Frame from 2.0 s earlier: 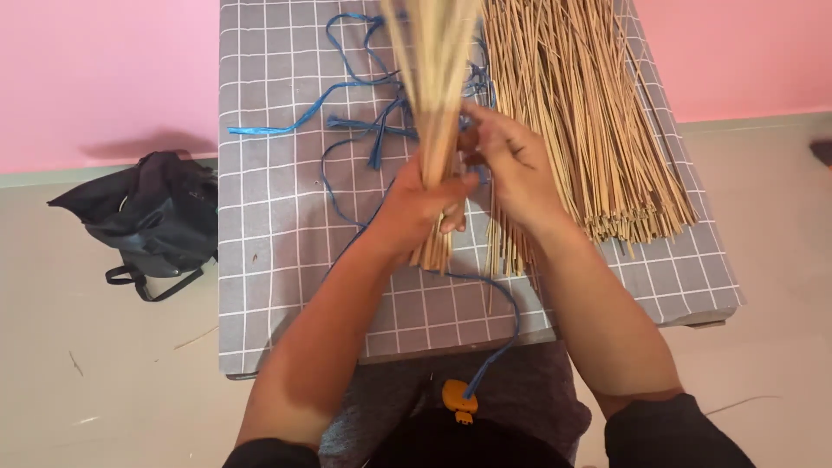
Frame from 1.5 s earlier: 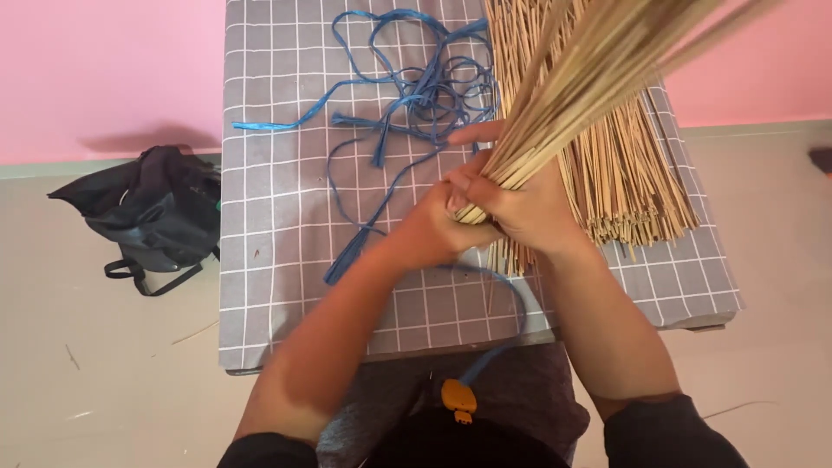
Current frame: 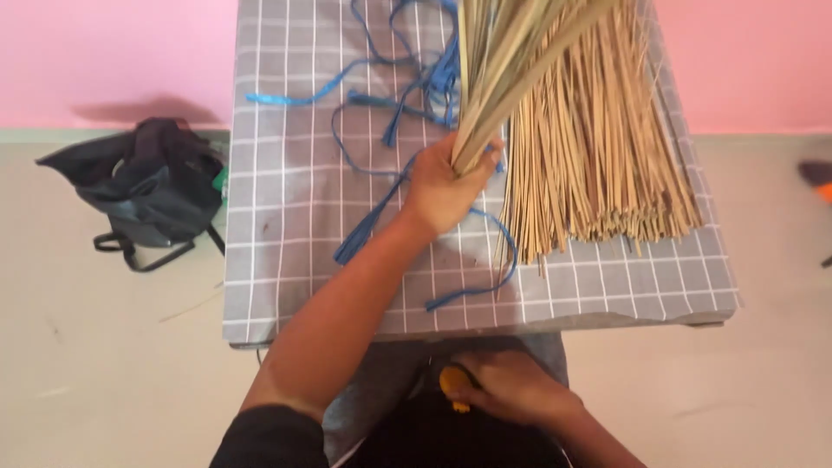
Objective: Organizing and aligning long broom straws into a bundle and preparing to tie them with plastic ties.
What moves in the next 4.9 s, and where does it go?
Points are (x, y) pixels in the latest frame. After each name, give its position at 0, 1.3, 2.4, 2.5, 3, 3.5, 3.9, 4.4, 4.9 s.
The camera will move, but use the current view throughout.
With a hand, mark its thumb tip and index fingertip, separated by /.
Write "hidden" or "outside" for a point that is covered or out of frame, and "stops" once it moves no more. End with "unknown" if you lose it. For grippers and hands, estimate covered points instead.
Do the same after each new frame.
bundle of broom straws: (507, 65) (470, 107) (496, 80) (505, 71) (533, 46) (526, 59) (358, 46) (341, 31) (350, 26)
blue plastic tie: (501, 226) (501, 226) (501, 226) (501, 226) (501, 226) (501, 226) (507, 234) (575, 149) (549, 135)
left hand: (493, 160)/(498, 153) (488, 150)/(491, 145) (491, 151)/(498, 149) (500, 153)/(495, 157) (480, 172)/(471, 172) (498, 161)/(487, 138) (439, 114)/(444, 92) (427, 110)/(433, 92) (432, 99)/(444, 114)
right hand: (449, 398)/(459, 382) (457, 357)/(444, 361) (518, 338)/(505, 320) (517, 248)/(525, 202) (439, 106)/(452, 98) (459, 98)/(479, 77) (463, 215)/(456, 184) (553, 104)/(534, 74) (508, 93)/(481, 133)

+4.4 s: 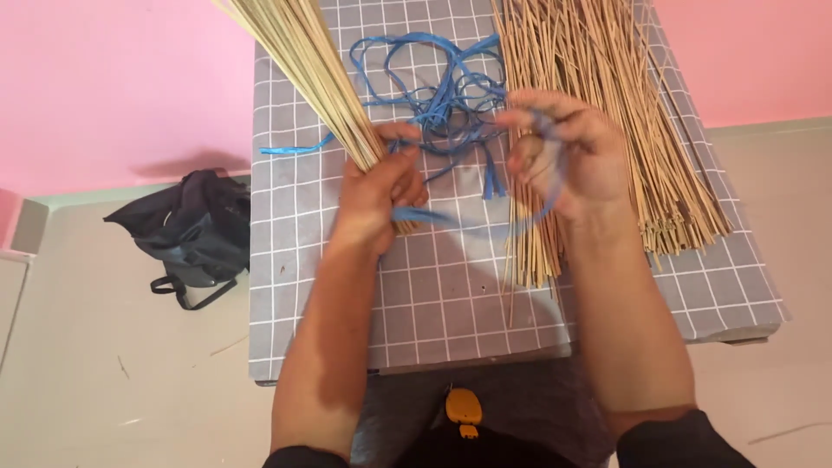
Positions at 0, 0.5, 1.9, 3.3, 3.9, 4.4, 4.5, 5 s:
bundle of broom straws: (328, 88) (335, 82) (246, 68) (453, 108) (458, 113) (429, 105) (426, 103) (438, 105)
blue plastic tie: (553, 175) (528, 163) (506, 188) (481, 261) stops
single broom straw: hidden hidden hidden (572, 115) (503, 124) (462, 87) (458, 86) hidden
single broom straw: hidden hidden hidden (580, 105) (516, 102) (547, 105) (550, 105) (504, 101)
left hand: (414, 148)/(418, 130) (417, 137)/(432, 148) (357, 120)/(385, 159) (480, 195)/(490, 212) (496, 193)/(493, 186) (476, 178)/(474, 170) (474, 176)/(471, 168) (487, 186)/(469, 187)
right hand: (534, 131)/(510, 105) (487, 125)/(468, 164) (439, 181)/(451, 173) (572, 98)/(576, 121) (498, 123)/(505, 139) (555, 86)/(551, 100) (561, 85)/(554, 96) (491, 131)/(493, 130)

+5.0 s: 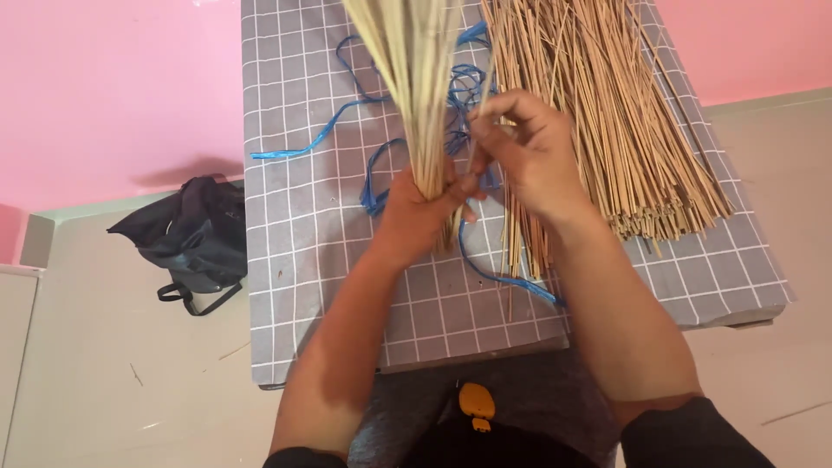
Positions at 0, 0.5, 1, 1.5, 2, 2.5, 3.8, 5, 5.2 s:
bundle of broom straws: (420, 101) (402, 103) (411, 105) (438, 84) (399, 103) (428, 108) (531, 98) (505, 95) (486, 94)
single broom straw: hidden hidden hidden hidden (548, 73) (476, 153) hidden hidden hidden
left hand: (476, 181)/(457, 183) (459, 168)/(465, 156) (463, 165)/(468, 157) (471, 169)/(463, 169) (457, 167)/(459, 158) (474, 178)/(481, 169) (515, 237)/(494, 220) (481, 220)/(477, 168) (474, 215)/(469, 169)
right hand: (475, 125)/(477, 124) (525, 116)/(537, 121) (513, 158)/(525, 165) (510, 142)/(529, 149) (537, 113)/(539, 93) (475, 133)/(474, 113) (446, 164)/(453, 149) (399, 193)/(396, 156) (391, 195)/(400, 179)

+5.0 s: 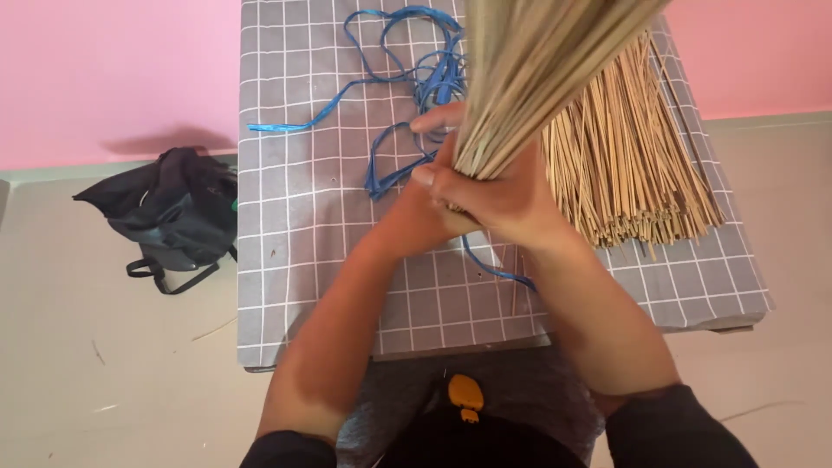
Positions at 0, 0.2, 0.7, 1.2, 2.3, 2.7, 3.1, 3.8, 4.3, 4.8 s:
bundle of broom straws: (533, 78) (513, 76) (552, 72) (560, 68) (543, 37) (545, 42) (530, 38) (315, 73) (318, 67) (303, 64)
blue plastic tie: (473, 259) (473, 259) (473, 259) (473, 259) (473, 259) (473, 259) (473, 259) (468, 219) (549, 86) (495, 60)
left hand: (491, 208)/(491, 154) (482, 203)/(480, 155) (488, 204)/(481, 168) (497, 192)/(454, 114) (483, 175)/(469, 148) (485, 171)/(478, 149) (488, 167)/(487, 151) (391, 111)/(395, 110) (394, 109)/(396, 116) (373, 99)/(388, 150)
right hand: (417, 171)/(416, 132) (410, 173)/(420, 156) (447, 127)/(447, 92) (455, 121)/(469, 78) (440, 133)/(446, 106) (442, 130)/(447, 127) (433, 133)/(453, 104) (478, 195)/(467, 185) (544, 76)/(575, 43) (425, 156)/(427, 150)

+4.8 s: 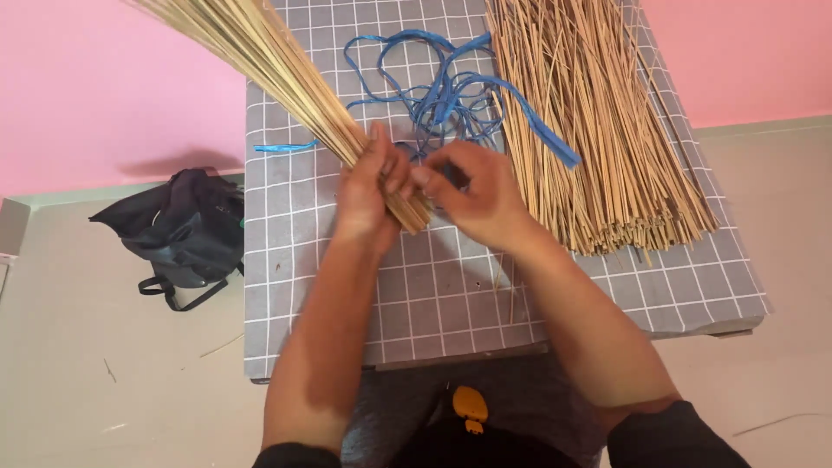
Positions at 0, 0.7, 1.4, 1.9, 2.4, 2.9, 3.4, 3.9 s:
bundle of broom straws: (306, 94) (350, 97) (368, 76) (316, 57) (246, 168) (232, 188) (251, 194) (245, 214)
blue plastic tie: (481, 85) (486, 150) (464, 125) (427, 106) (378, 153) (366, 160) (429, 181) (427, 80)
left hand: (371, 122)/(386, 168) (434, 142)/(445, 166) (422, 141)/(402, 120) (433, 182)/(445, 163) (413, 230)/(398, 210) (409, 227)/(392, 214) (457, 162)/(434, 145) (473, 157)/(470, 128)
right hand: (421, 173)/(423, 167) (389, 236)/(406, 191) (413, 196)/(411, 184) (427, 196)/(438, 199) (426, 244)/(435, 230) (425, 243)/(428, 221) (501, 106)/(520, 63) (450, 154)/(443, 149)

